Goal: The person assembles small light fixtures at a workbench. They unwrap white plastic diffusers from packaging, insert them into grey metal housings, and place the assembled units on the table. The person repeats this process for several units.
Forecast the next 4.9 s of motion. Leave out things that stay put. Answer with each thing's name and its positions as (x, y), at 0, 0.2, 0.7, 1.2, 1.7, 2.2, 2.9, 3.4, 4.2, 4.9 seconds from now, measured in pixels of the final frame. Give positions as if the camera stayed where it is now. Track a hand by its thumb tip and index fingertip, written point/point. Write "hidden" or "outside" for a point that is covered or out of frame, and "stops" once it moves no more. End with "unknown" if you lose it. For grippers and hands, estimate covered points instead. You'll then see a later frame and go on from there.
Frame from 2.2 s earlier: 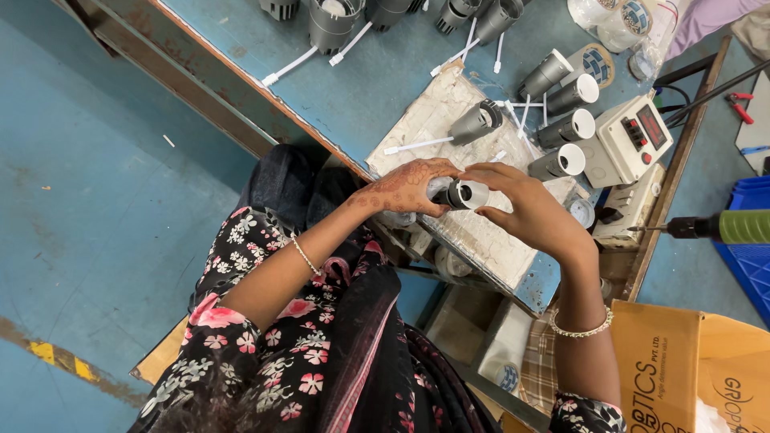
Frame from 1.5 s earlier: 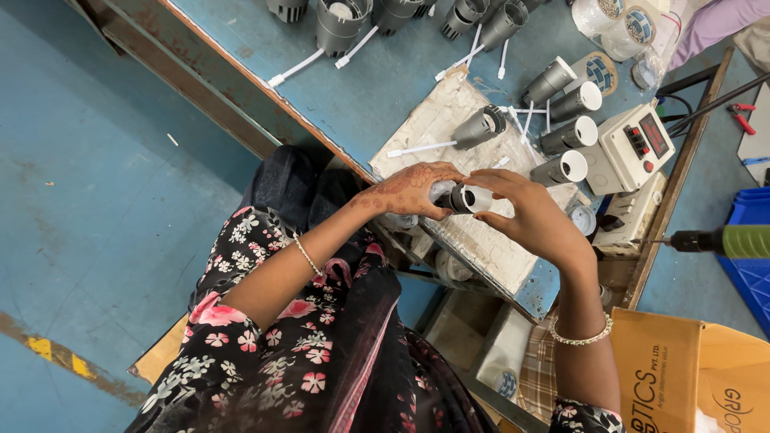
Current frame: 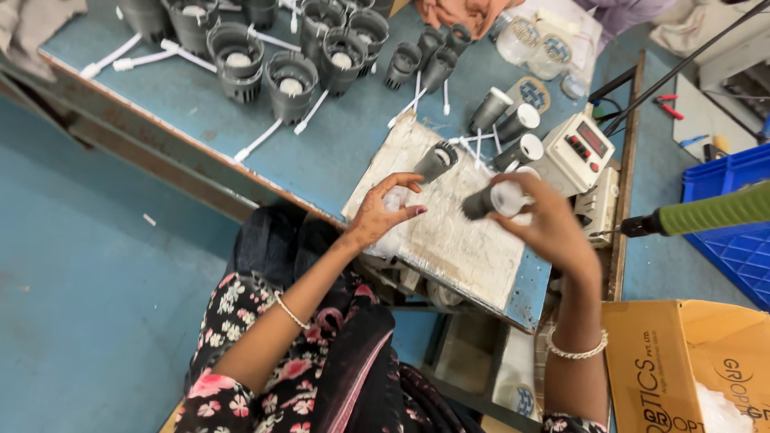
grey housing with white diffuser: (493, 200) (501, 113) (453, 108) stops
grey metal housing with wire: (436, 161) (436, 161) (440, 177) (452, 209) stops
white plastic diffuser: hidden hidden hidden hidden (689, 318) (540, 319) (513, 296) (516, 302) (508, 294) (483, 290)
crumpled clear plastic bag: (387, 235) (407, 176) (403, 180) (398, 185) (370, 203) (495, 359) (474, 323) (465, 338) (469, 331) (448, 336)
clear plastic bag: hidden hidden hidden hidden (690, 308) (557, 322) (528, 288) (538, 285) (507, 273) (479, 282)
left hand: (424, 212)/(422, 179) (434, 189)/(413, 140) (436, 201)/(434, 164) (417, 208)/(431, 160) (385, 165)/(378, 156) (546, 324)/(536, 306) (509, 290)/(501, 264) (507, 300)/(506, 298) (502, 287)/(493, 282) (486, 292)/(477, 285)
right hand: (491, 216)/(493, 181) (495, 135)/(511, 100) (466, 144)/(488, 103) (653, 318)/(663, 305) (706, 336)/(694, 331) (566, 325)/(561, 327) (527, 300)/(535, 284) (530, 307)/(529, 285) (514, 301)/(513, 283) (494, 291)/(492, 275)

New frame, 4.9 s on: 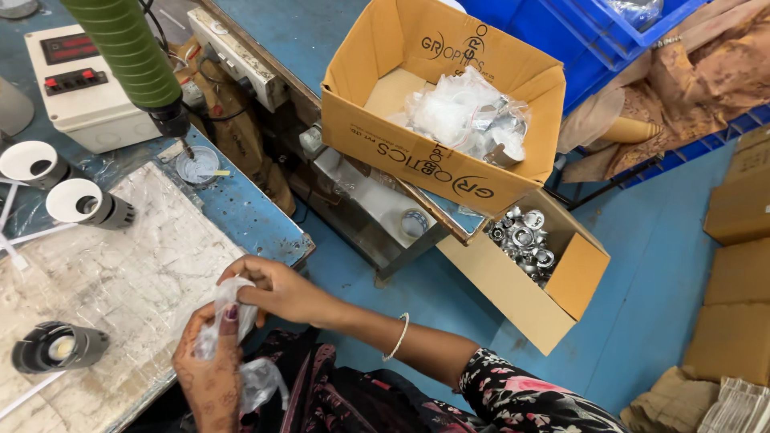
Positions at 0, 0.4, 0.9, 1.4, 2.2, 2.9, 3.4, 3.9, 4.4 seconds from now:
grey metal housing with wire: (60, 348) (60, 348) (60, 348) (60, 348) (60, 348) (60, 348) (60, 348) (60, 348) (128, 355)
white plastic diffuser: (233, 308) (242, 331) (234, 340) (240, 339) (251, 337) (271, 292) (240, 305) (217, 323) (217, 333)
crumpled clear plastic bag: (259, 382) (239, 391) (248, 408) (275, 398) (266, 391) (270, 391) (238, 410) (174, 423) (168, 423)
clear plastic bag: (219, 313) (206, 334) (219, 352) (256, 366) (225, 330) (251, 334) (209, 386) hidden hidden
left hand: (233, 311)/(229, 309) (220, 337)/(211, 346) (205, 330)/(225, 317) (234, 325)/(250, 310) (232, 320)/(225, 314) (219, 328)/(231, 315) (191, 358)/(163, 352) (144, 336)/(65, 325) (179, 354)/(152, 317)
right hand: (239, 296)/(225, 284) (255, 335)/(234, 309) (246, 334)/(223, 304) (262, 345)/(225, 366) (266, 355)/(261, 334) (288, 281)/(272, 286) (252, 315)/(235, 277) (224, 342)/(207, 291) (218, 345)/(202, 303)

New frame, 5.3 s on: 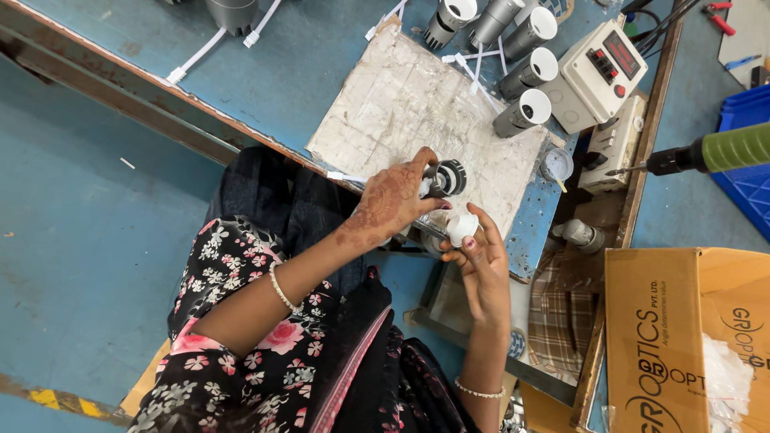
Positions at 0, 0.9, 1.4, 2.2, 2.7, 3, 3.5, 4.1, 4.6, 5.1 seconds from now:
grey metal housing with wire: (444, 179) (436, 184) (444, 186) (444, 195) (446, 196) (446, 196) (445, 196) (442, 189) (426, 164) (419, 172)
white plastic diffuser: (461, 229) (459, 234) (484, 194) (469, 188) (468, 188) (468, 189) (466, 190) (466, 180) (434, 137) (427, 143)
crumpled clear plastic bag: (391, 236) (351, 224) (374, 243) (375, 240) (374, 241) (372, 241) (373, 240) (374, 238) (369, 229) (363, 234)
left hand: (448, 208)/(433, 163) (428, 215)/(446, 155) (443, 219)/(437, 169) (443, 223)/(447, 178) (443, 224)/(446, 178) (442, 223)/(447, 179) (441, 224)/(446, 179) (445, 219)/(443, 174) (429, 185)/(435, 163) (425, 186)/(430, 165)
right hand: (468, 239)/(470, 206) (460, 246)/(464, 213) (477, 217)/(494, 172) (453, 213)/(448, 165) (452, 214)/(447, 166) (451, 214)/(447, 165) (448, 215)/(446, 168) (445, 209)/(453, 164) (444, 177)/(454, 140) (434, 185)/(443, 147)

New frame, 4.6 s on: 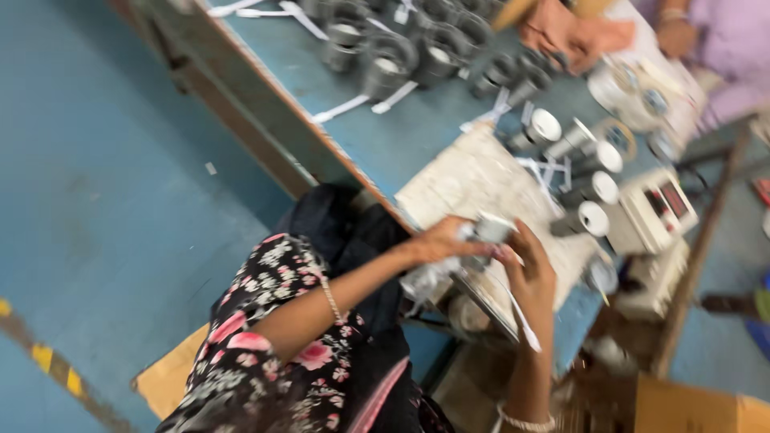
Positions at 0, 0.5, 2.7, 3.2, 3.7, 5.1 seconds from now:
grey metal housing with wire: (485, 241) (483, 245) (536, 166) stops
white plastic diffuser: (494, 221) (495, 223) (550, 155) stops
crumpled clear plastic bag: (426, 279) (423, 280) hidden hidden hidden (431, 247)
right hand: (506, 251)/(520, 224) (497, 255)/(512, 227) outside outside (660, 423)/(700, 426) (545, 207)/(566, 189)

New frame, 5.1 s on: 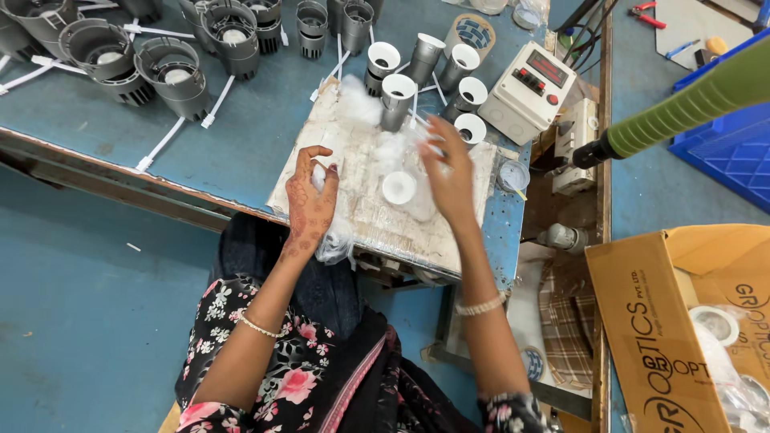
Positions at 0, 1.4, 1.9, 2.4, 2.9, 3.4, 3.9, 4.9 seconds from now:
crumpled clear plastic bag: (334, 241) hidden hidden hidden (337, 355) (279, 339) (289, 346) (293, 326)
white plastic diffuser: hidden hidden (698, 296) (716, 327) (400, 284) (304, 244) (333, 267) (349, 259)
clear plastic bag: hidden (660, 296) (717, 299) (761, 338) (431, 287) (344, 232) (368, 261) (379, 253)
right hand: (420, 147)/(432, 118) (676, 322)/(680, 315) (751, 309)/(761, 320) outside (469, 267)/(477, 253) (387, 278)/(402, 258) (370, 286)/(375, 281) (399, 263)/(387, 257)

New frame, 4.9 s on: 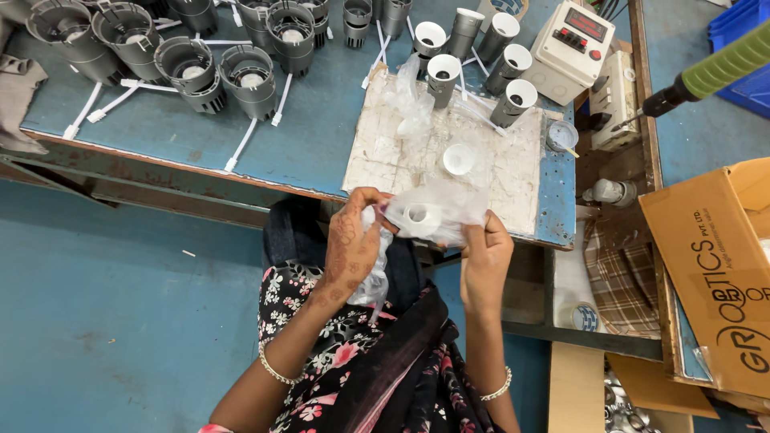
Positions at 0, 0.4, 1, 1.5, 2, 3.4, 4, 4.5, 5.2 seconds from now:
crumpled clear plastic bag: (373, 284) (365, 294) (347, 280) (326, 254) (304, 270) (330, 210) (326, 225) (352, 211) (326, 220)
white plastic diffuser: (458, 159) (458, 159) (458, 159) (458, 159) (458, 159) (458, 159) (456, 160) (394, 219) (355, 242)
clear plastic bag: (473, 164) (473, 164) (473, 164) (473, 164) (473, 164) (473, 164) (464, 166) (398, 207) (357, 234)
white plastic diffuser: (419, 218) (397, 218) (372, 217) (334, 192) (374, 130) (357, 124) stops
clear plastic bag: (445, 210) (421, 201) (369, 199) (334, 162) (322, 202) hidden hidden hidden hidden
left hand: (389, 206)/(384, 203) (387, 209)/(381, 206) (364, 197)/(356, 195) (309, 169)/(298, 179) (287, 185)/(286, 197) (324, 202)/(346, 182) (324, 187)/(331, 209) (377, 203)/(367, 208) (359, 224)/(355, 224)
right hand: (464, 218)/(452, 214) (443, 211)/(446, 205) (384, 223)/(390, 204) (346, 211)/(345, 183) (388, 137)/(398, 122) (334, 210)/(336, 172) (448, 173)/(458, 164) (419, 197)/(424, 204) (381, 229)/(383, 215)

